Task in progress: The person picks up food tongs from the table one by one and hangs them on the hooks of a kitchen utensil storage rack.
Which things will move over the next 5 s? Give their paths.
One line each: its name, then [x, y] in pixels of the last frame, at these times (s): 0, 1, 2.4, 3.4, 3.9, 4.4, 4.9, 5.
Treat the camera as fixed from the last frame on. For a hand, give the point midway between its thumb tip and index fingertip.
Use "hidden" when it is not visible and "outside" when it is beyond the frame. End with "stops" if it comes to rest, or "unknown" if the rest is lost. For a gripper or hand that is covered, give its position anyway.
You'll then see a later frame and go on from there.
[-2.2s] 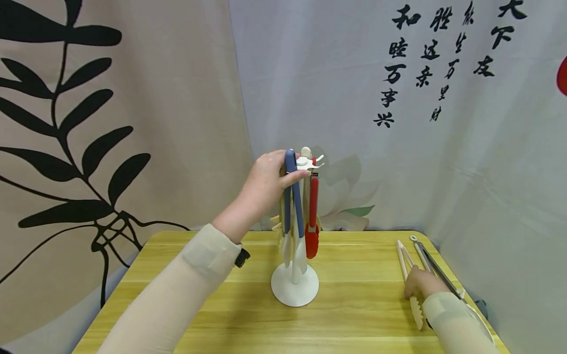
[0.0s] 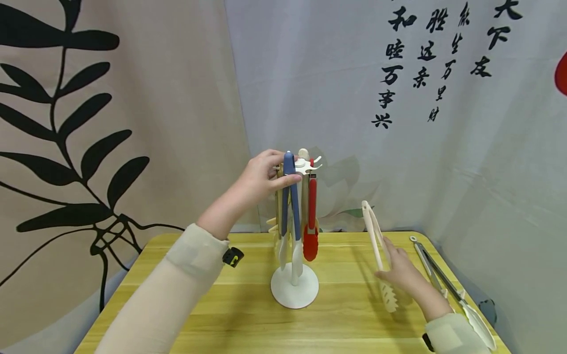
cream plastic tongs: [380, 253] [364, 234] [354, 216] [349, 214] [347, 210] [343, 207] stops
right hand: [373, 254] [360, 236] [349, 224] [344, 220] [341, 218] stops

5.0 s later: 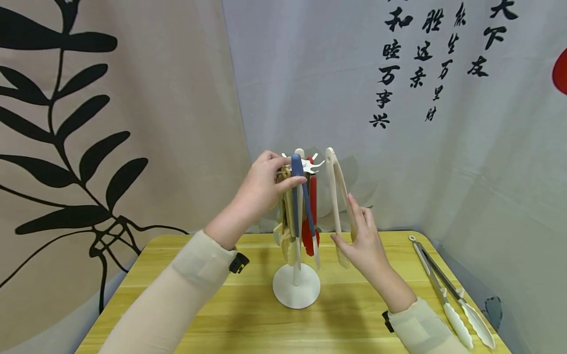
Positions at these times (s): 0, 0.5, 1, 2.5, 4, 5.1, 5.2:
right hand: [335, 216] [335, 215] [335, 214] [334, 217] [326, 225] [334, 227] [337, 228]

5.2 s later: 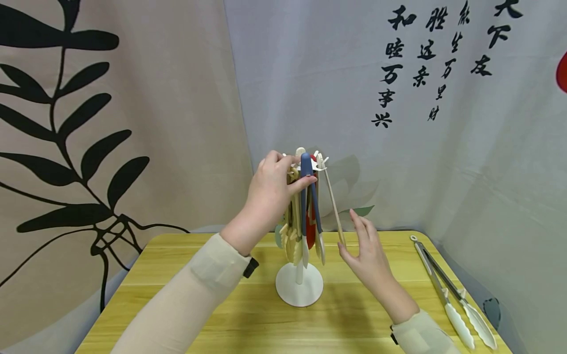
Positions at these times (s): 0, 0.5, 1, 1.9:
right hand: [339, 228] [357, 233] [381, 239] [421, 248]

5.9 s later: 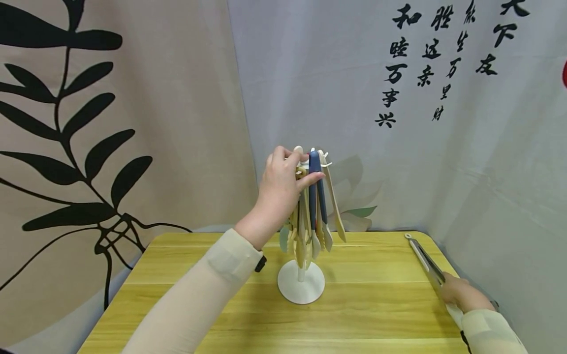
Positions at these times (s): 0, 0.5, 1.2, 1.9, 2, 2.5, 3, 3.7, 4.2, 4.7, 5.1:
steel tongs with white tips: hidden hidden [430, 263] [414, 245] [409, 242] [392, 231] [380, 223] [365, 220] [360, 220] [351, 222] [347, 223]

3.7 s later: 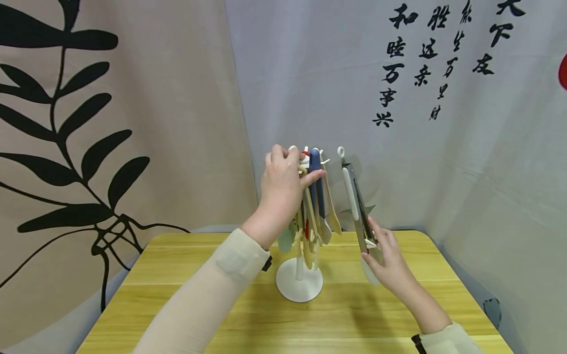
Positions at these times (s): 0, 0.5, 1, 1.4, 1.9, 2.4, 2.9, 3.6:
steel tongs with white tips: [362, 219] [358, 219] [349, 222] [344, 222] [340, 226] [337, 226] [334, 226] hidden
right hand: [361, 236] [357, 238] [351, 241] [347, 241] [340, 245] [335, 245] [332, 244] unknown

